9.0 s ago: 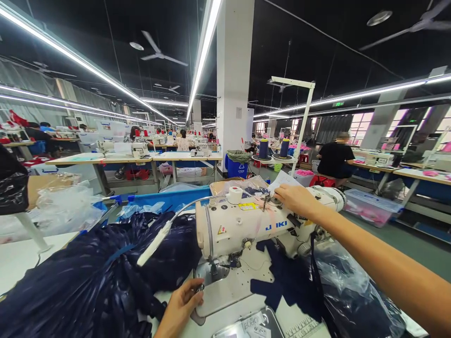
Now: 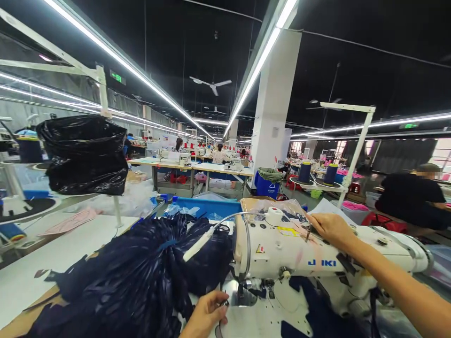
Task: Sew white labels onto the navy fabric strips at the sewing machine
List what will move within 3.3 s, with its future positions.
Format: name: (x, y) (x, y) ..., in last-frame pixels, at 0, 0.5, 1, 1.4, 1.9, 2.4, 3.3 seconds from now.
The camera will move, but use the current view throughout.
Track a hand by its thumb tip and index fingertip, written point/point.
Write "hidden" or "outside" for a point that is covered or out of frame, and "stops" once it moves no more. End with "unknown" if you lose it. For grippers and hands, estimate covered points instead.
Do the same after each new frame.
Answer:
metal bobbin case: (225, 303) (224, 306) (228, 303) (245, 311) outside outside outside
left hand: (229, 308)/(229, 302) (230, 307)/(228, 300) (232, 309)/(231, 299) (246, 317)/(246, 302) outside outside outside
right hand: (306, 217)/(314, 231) (306, 220)/(316, 230) (314, 219)/(326, 227) (379, 310)/(358, 282) outside/(294, 324) outside/(269, 321) outside

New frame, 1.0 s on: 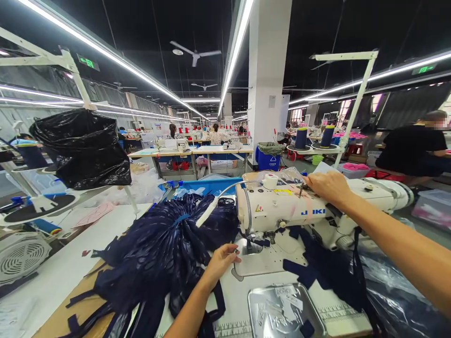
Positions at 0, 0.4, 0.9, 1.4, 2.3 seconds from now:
metal bobbin case: (236, 251) (249, 252) (284, 279) (278, 284) (262, 285)
small metal bobbin: hidden hidden (291, 278) (280, 280) (262, 284)
left hand: (239, 253)/(238, 249) (249, 255)/(249, 247) (287, 273)/(291, 269) (273, 274)/(279, 280) (265, 285)/(264, 276)
right hand: (304, 178)/(315, 183) (346, 231)/(333, 216) (285, 301)/(281, 250) (285, 316)/(265, 253) (271, 268)/(270, 276)

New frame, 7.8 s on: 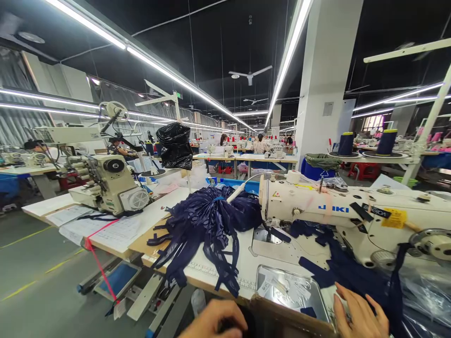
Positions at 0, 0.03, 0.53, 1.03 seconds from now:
left hand: (238, 311)/(240, 315) (238, 311)/(240, 315) (229, 225)/(232, 227) (225, 259)/(225, 271)
right hand: (335, 301)/(334, 289) (335, 301)/(333, 289) (323, 285)/(313, 272) (234, 232)/(239, 223)

